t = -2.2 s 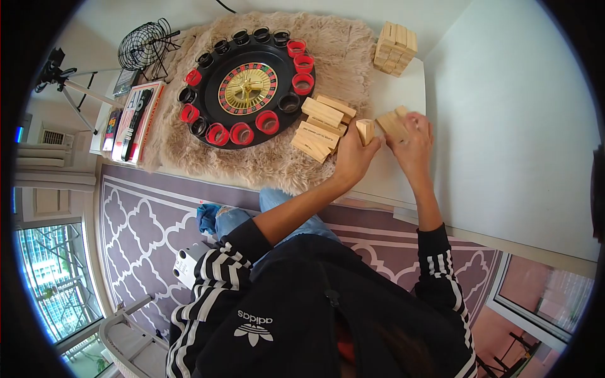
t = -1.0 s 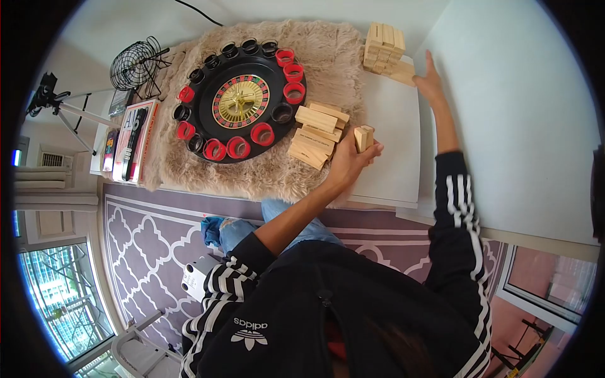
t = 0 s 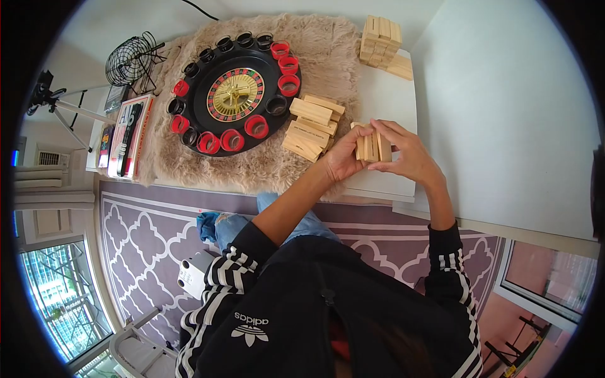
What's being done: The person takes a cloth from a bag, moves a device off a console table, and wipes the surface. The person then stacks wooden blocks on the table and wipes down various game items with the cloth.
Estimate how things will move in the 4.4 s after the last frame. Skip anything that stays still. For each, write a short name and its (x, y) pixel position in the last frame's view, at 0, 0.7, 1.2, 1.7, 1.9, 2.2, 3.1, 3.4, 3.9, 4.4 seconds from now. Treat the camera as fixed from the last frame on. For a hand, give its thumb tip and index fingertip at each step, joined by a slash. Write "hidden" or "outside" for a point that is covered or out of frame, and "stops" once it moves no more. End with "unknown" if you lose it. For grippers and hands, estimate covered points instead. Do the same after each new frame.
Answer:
handful of wooden blocks: (372, 145) (398, 61) (403, 61) (406, 66) (407, 67) (405, 62) (401, 63) (398, 63) (403, 67) hidden
left hand: (371, 128)/(386, 130) (377, 135)/(387, 127) (398, 107)/(409, 120) (388, 133)/(398, 134) stops
right hand: (372, 171)/(375, 120) (394, 75)/(396, 46) (408, 86)/(411, 70) (411, 54)/(415, 57) (403, 56)/(411, 52) (402, 75)/(400, 47) (400, 81)/(397, 50) (395, 78)/(394, 49) (408, 82)/(401, 44) (392, 82)/(396, 54)

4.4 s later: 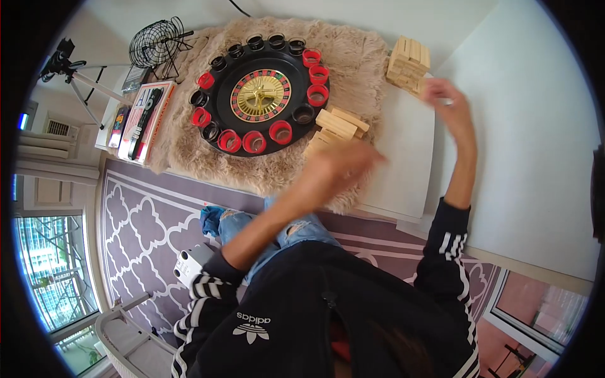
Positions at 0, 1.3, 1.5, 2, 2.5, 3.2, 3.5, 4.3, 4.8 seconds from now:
row of wooden blocks: hidden (415, 152) (414, 155) (407, 156) (399, 154) (412, 149) (433, 92) (426, 88) (426, 88)
wooden block: hidden hidden hidden hidden (377, 155) (379, 156) (379, 157) (382, 160) (389, 169)
row of wooden blocks: hidden (356, 125) (356, 125) (356, 125) (356, 125) (356, 125) (356, 125) (356, 125) (407, 134)
left hand: (369, 171)/(385, 152) (403, 147)/(393, 135) (401, 152)/(390, 140) (390, 162)/(388, 145) (381, 160)/(382, 143) (384, 164)/(386, 145) (382, 163)/(385, 147) (384, 170)/(389, 151) (392, 182)/(397, 163)
right hand: (417, 107)/(424, 79) (428, 156)/(428, 159) (427, 155)/(431, 153) (412, 172)/(412, 133) (397, 171)/(407, 122) (400, 159)/(439, 135) (432, 108)/(453, 69) (422, 97)/(435, 71) (391, 133)/(391, 125)

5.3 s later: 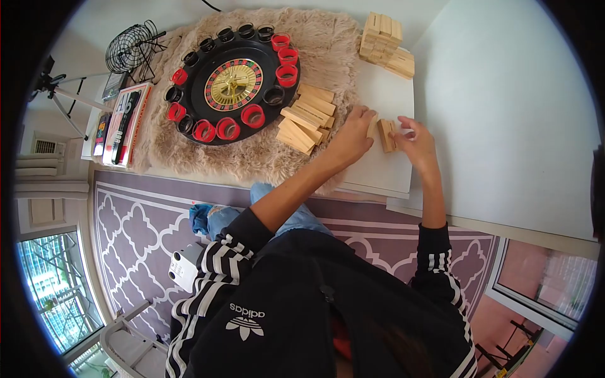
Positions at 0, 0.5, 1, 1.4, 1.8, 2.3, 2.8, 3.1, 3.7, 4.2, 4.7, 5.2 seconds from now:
wooden block: (372, 126) (372, 139) hidden hidden hidden hidden hidden hidden hidden hidden hidden hidden
row of wooden blocks: (387, 135) (388, 136) (386, 136) (409, 96) (407, 59) (400, 60) stops
row of wooden blocks: hidden hidden hidden hidden hidden hidden hidden hidden hidden (311, 116) (379, 120) (382, 123)
left hand: (370, 138)/(374, 111) (369, 150)/(381, 108) (377, 161)/(377, 107) (368, 143)/(367, 99) (365, 140)/(371, 109) (366, 140)/(375, 119) (367, 139)/(375, 129) (366, 139)/(375, 130) (367, 142)/(376, 131) (292, 146)/(299, 126) (309, 136)/(313, 118) (369, 127)/(356, 113)
right hand: (394, 129)/(401, 119) (401, 137)/(406, 125) (376, 145)/(404, 122) (395, 105)/(426, 92) (397, 49)/(414, 54) (404, 72)/(398, 41) (404, 72)/(395, 34) (405, 72)/(401, 30) (412, 73)/(404, 34) (313, 125)/(317, 108) (380, 121)/(385, 118) (391, 126)/(400, 125)

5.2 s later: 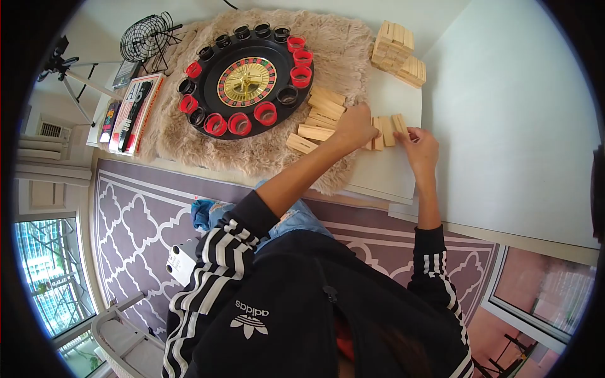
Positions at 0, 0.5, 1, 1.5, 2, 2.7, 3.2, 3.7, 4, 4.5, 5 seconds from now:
row of wooden blocks: (389, 129) (388, 129) (387, 129) (382, 125) (430, 74) (415, 65) (416, 69) stops
row of wooden blocks: (327, 100) (327, 100) (327, 100) (327, 100) (327, 100) (327, 100) (327, 100) (327, 100) (323, 98) (326, 104) (386, 120)
handful of wooden blocks: hidden hidden hidden (350, 154) (350, 151) (350, 150) (351, 150) (350, 150) (352, 154) (355, 159) (372, 156)
left hand: (377, 133)/(365, 118) (368, 127)/(369, 110) (373, 124)/(384, 114) (337, 147)/(347, 140) (337, 150)/(349, 138) (337, 150)/(348, 137) (340, 150)/(349, 137) (340, 151)/(348, 137) (339, 158)/(349, 143) (342, 160)/(352, 146) (357, 158)/(369, 145)
right hand: (398, 132)/(407, 132) (389, 135)/(403, 123) (387, 146)/(400, 122) (377, 135)/(405, 112) (419, 83)/(457, 64) (417, 74)/(422, 36) (442, 53)/(430, 57) (420, 69)/(431, 51) (330, 103)/(336, 92) (320, 118)/(336, 99) (377, 124)/(386, 124)

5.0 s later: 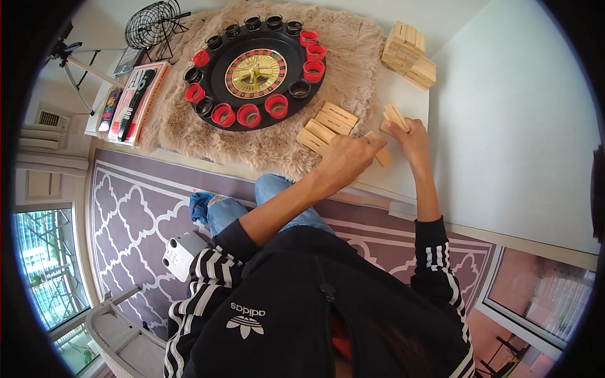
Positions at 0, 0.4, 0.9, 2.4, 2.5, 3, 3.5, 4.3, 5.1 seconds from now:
row of wooden blocks: (395, 120) (399, 125) (398, 124) (399, 123) (399, 123) (397, 125) (440, 89) (426, 67) (422, 67)
handful of wooden blocks: (381, 154) (390, 156) (391, 154) (393, 144) (392, 144) (391, 151) stops
left hand: (366, 156)/(379, 143) (378, 151)/(384, 145) (378, 151)/(383, 143) (379, 146)/(381, 140) (378, 146)/(379, 140) (374, 153)/(377, 150) stops
right hand: (386, 123)/(394, 124) (402, 120)/(405, 117) (407, 119)/(407, 113) (409, 118)/(407, 110) (410, 116)/(408, 109) (398, 144)/(399, 112) (427, 93)/(445, 88) (427, 72)/(433, 39) (417, 68)/(434, 31)

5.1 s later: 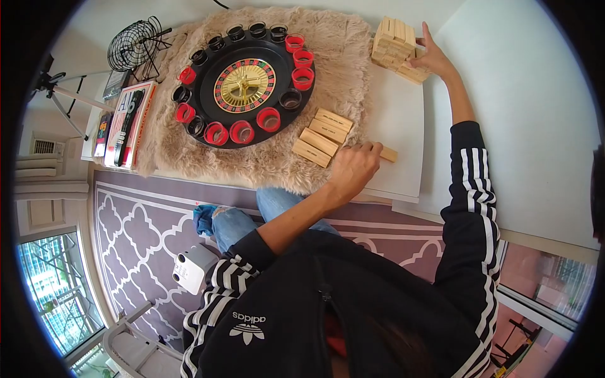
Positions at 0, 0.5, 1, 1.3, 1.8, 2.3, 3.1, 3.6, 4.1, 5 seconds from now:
handful of wooden blocks: (387, 154) (387, 154) (382, 159) (391, 146) (386, 161) (388, 156) (425, 61) (418, 63) stops
wooden block: (335, 119) (335, 119) (335, 119) (335, 119) (345, 119) (395, 139) hidden hidden hidden hidden
left hand: (376, 159)/(373, 153) (377, 159)/(373, 153) (379, 159)/(372, 145) (364, 147)/(366, 131) (339, 116)/(342, 109) (384, 134)/(388, 123) (375, 147)/(374, 114) (373, 150)/(378, 124) (373, 152)/(379, 128) (302, 162)/(310, 145)
right hand: (408, 63)/(423, 23) (434, 48)/(444, 49) (400, 123)/(396, 107) (392, 154)/(395, 139) (392, 173)/(400, 152) (396, 174)/(406, 147) (426, 67)/(438, 32) (430, 50)/(442, 39) (432, 63)/(445, 43) (328, 145)/(334, 139)

